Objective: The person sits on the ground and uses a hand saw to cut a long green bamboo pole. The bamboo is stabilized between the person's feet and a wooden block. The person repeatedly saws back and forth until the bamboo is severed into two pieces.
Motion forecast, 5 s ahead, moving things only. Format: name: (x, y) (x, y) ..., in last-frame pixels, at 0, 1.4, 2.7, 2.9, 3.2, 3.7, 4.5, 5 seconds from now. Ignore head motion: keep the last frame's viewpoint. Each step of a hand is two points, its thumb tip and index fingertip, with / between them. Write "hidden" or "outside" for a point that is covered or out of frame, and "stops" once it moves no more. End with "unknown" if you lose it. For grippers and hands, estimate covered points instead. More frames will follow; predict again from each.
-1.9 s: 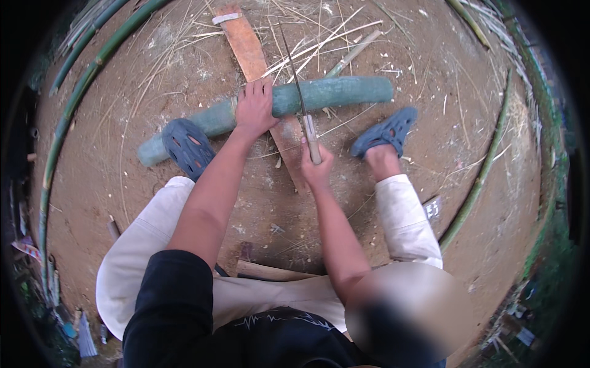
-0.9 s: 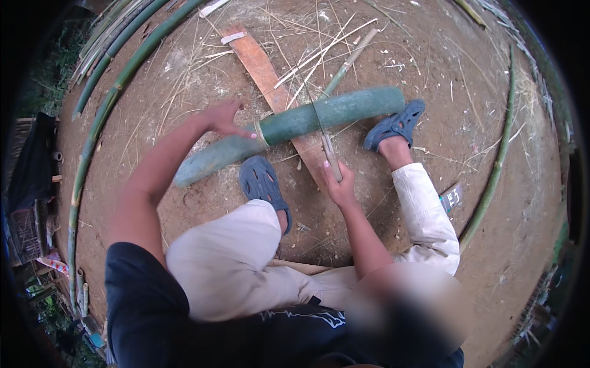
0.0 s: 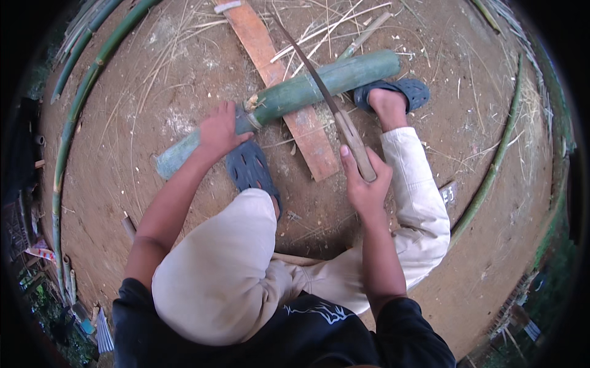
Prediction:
hand saw with wooden handle: (332, 105) (330, 122) (320, 95) (352, 159) (350, 160) (343, 138) (320, 108) (316, 103)
thick green bamboo section: (278, 101) (296, 95) (292, 94) (295, 93) (293, 93) (292, 89) (291, 90) (289, 94)
left hand: (249, 134)/(232, 105) (295, 122)/(276, 86) (294, 110)/(281, 86) (293, 109)/(279, 88) (290, 112)/(277, 87) (290, 108)/(274, 87) (289, 113)/(276, 86) (284, 114)/(270, 86)
right hand: (345, 147)/(348, 154) (339, 159)/(341, 165) (336, 149)/(337, 151) (350, 179)/(351, 181) (349, 184)/(350, 181) (345, 166)/(346, 169) (330, 142)/(332, 145) (330, 139)/(332, 145)

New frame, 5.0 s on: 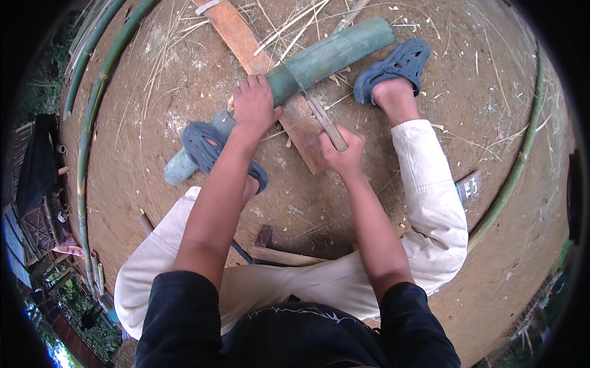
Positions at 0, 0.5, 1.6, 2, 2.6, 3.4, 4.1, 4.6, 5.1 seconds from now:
hand saw with wooden handle: (303, 92) (289, 71) (307, 90) (329, 122) (304, 82) (326, 137) (302, 92) (292, 70) (339, 163)
thick green bamboo section: (279, 86) (275, 78) (273, 74) (272, 73) (276, 76) (272, 73) (273, 75) (277, 74) (275, 79)
left hand: (278, 107)/(258, 80) (265, 66)/(258, 74) (257, 62)/(252, 67) (258, 65)/(253, 68) (259, 61)/(253, 66) (253, 57)/(250, 65) (250, 60)/(247, 66) (254, 65)/(251, 69) (248, 56)/(246, 64)
right hand: (323, 131)/(327, 137) (309, 108)/(315, 116) (327, 131)/(330, 136) (341, 168)/(344, 174) (317, 117)/(318, 119) (332, 181)/(331, 185) (319, 146)/(324, 147) (309, 122)/(312, 129) (339, 194)/(340, 199)

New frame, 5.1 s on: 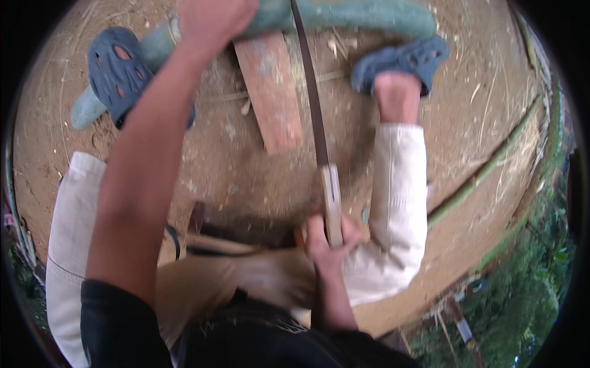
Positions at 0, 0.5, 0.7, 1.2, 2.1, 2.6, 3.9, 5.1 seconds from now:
hand saw with wooden handle: (321, 152) (310, 6) (300, 55) (311, 50) (243, 110) (249, 121) (300, 164) (305, 118)
thick green bamboo section: (262, 16) (250, 3) (263, 9) (244, 15) (191, 37) (208, 60) (233, 65) (232, 67)
left hand: outside outside outside/(229, 0) (213, 7)/(179, 15) (129, 26)/(118, 49) (164, 35)/(155, 50) (191, 42)/(185, 49) (204, 49)/(199, 48)
right hand: (314, 191)/(313, 197) (327, 75)/(329, 90) (300, 111)/(298, 115) (309, 119)/(307, 125) (247, 192)/(249, 201) (256, 186)/(260, 194) (301, 222)/(302, 227) (298, 166)/(296, 175)

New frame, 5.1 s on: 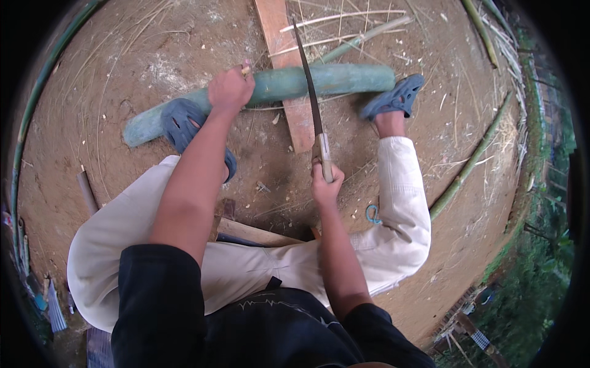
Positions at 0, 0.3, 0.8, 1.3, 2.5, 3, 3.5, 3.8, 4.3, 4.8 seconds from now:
hand saw with wooden handle: (318, 127) (314, 125) (325, 121) (339, 119) (338, 172) (326, 115) (326, 108) (336, 164) (326, 120) (329, 166)
thick green bamboo section: (265, 87) (260, 89) (269, 87) (281, 84) (279, 85) (281, 83) (278, 84) (275, 84) (276, 85) (280, 80)
left hand: (248, 70)/(240, 71) (245, 70)/(235, 71) (261, 60)/(248, 72) (278, 57)/(262, 69) (265, 53)/(249, 63) (264, 48)/(244, 62) (261, 47)/(239, 62) (263, 45)/(238, 61) (265, 48)/(244, 60) (260, 44)/(237, 58)
right hand: (314, 164)/(313, 171) (313, 165)/(313, 176) (327, 164)/(325, 172) (343, 159)/(340, 168) (341, 219)/(340, 220) (326, 155)/(324, 159) (328, 162)/(326, 167) (335, 198)/(333, 200) (324, 154)/(323, 158) (327, 207)/(326, 210)

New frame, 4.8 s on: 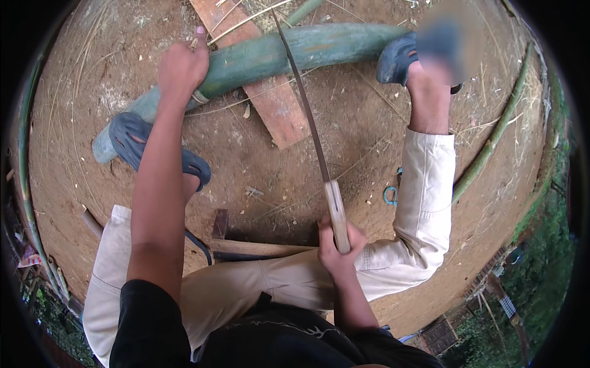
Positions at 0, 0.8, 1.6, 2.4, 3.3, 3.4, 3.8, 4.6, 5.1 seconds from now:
hand saw with wooden handle: (323, 166) (293, 64) (301, 77) (327, 151) (323, 140) (323, 142) (322, 126) (325, 132) (340, 165)
thick green bamboo section: (247, 62) (245, 57) (240, 67) (248, 73) (252, 80) (248, 84) (246, 77) (240, 83) (244, 95)
left hand: (205, 30)/(189, 52) (201, 31)/(186, 49) (211, 36)/(200, 51) (207, 57)/(200, 72) (213, 74)/(209, 79) (214, 77)/(211, 80) (224, 68)/(217, 65) (219, 74)/(210, 78) (234, 99)/(214, 87)
right hand: (323, 220)/(322, 222) (304, 124)/(305, 130) (313, 142)/(316, 146) (332, 212)/(332, 219) (330, 193)/(330, 199) (326, 190)/(327, 197) (326, 176)/(327, 190) (333, 190)/(340, 203) (354, 240)/(361, 246)

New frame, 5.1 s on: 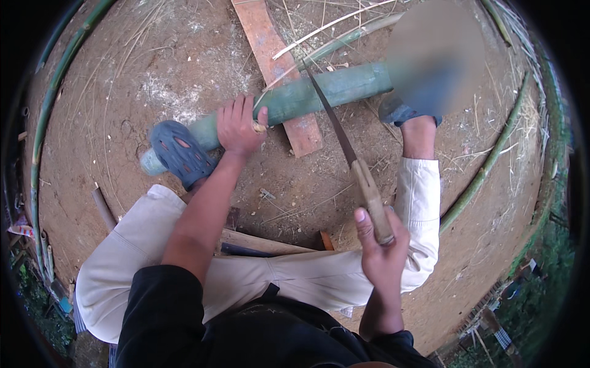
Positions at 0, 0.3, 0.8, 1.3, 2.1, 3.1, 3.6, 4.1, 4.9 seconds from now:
hand saw with wooden handle: (349, 155) (351, 187) (342, 208) (339, 180) (331, 134) (333, 205) (335, 189) (325, 113) (333, 200)
thick green bamboo section: (275, 106) (275, 118) (282, 102) (276, 114) (276, 117) (277, 116) (278, 115) (281, 113) (272, 114)
left hand: (266, 108)/(251, 96) (285, 143)/(257, 112) (272, 124)/(256, 79) (277, 133)/(256, 101) (268, 136)/(251, 104) (262, 140)/(248, 106) (262, 134)/(249, 101) (263, 133)/(249, 101) (255, 134)/(243, 98)
right hand: (358, 212)/(364, 223) (357, 241)/(357, 250) (341, 251)/(338, 258) (337, 220)/(336, 229) (332, 171)/(333, 183) (330, 247)/(329, 249) (332, 220)/(332, 228) (327, 191)/(328, 194) (325, 213)/(328, 218)

